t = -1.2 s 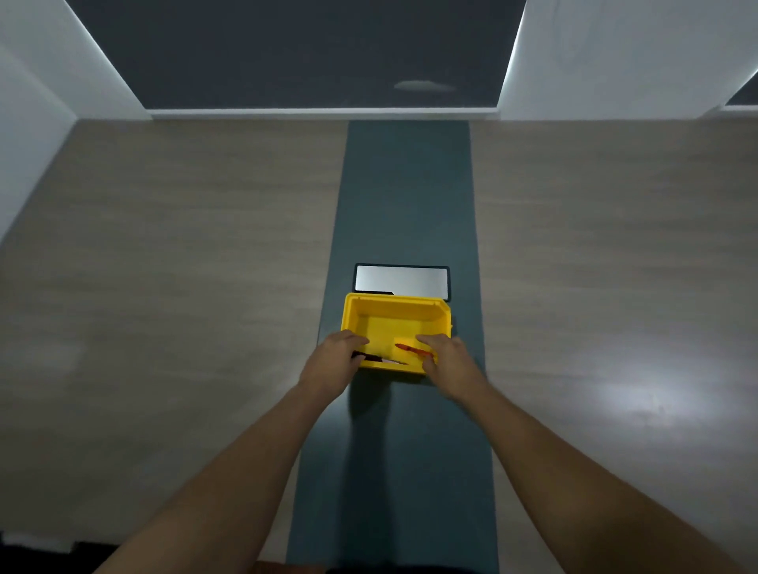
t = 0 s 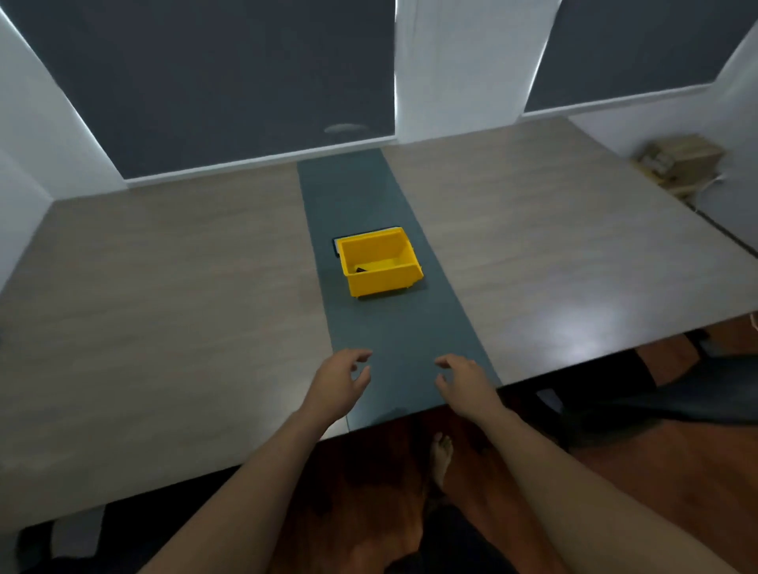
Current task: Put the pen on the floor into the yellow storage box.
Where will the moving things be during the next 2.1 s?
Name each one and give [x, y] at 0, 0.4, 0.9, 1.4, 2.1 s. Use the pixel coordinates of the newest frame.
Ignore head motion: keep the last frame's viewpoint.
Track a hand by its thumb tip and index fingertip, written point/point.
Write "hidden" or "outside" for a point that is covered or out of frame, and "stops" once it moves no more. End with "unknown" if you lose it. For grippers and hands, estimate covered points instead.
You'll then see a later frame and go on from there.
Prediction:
left hand: [367, 369]/[369, 354] [437, 449]/[443, 433] outside outside outside
right hand: [439, 376]/[438, 364] [526, 492]/[524, 474] outside outside outside

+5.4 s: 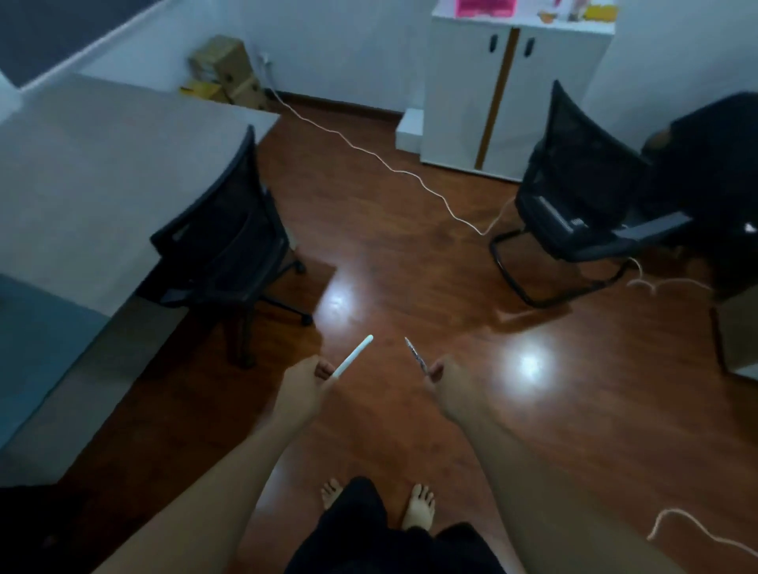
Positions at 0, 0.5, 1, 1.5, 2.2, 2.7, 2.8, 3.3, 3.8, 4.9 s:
white pen: [352, 357] [221, 380] [82, 405] [11, 408] outside outside outside outside outside hidden
thin clear gray pen: [417, 356] [277, 341] [88, 352] outside outside outside outside outside outside outside
left hand: [336, 381]/[330, 379] [191, 421]/[187, 419] [11, 452]/[4, 452] outside outside outside outside outside outside outside
right hand: [428, 388]/[435, 384] [300, 360]/[304, 350] [131, 357]/[124, 351] [42, 361]/[35, 354] outside outside outside outside outside outside

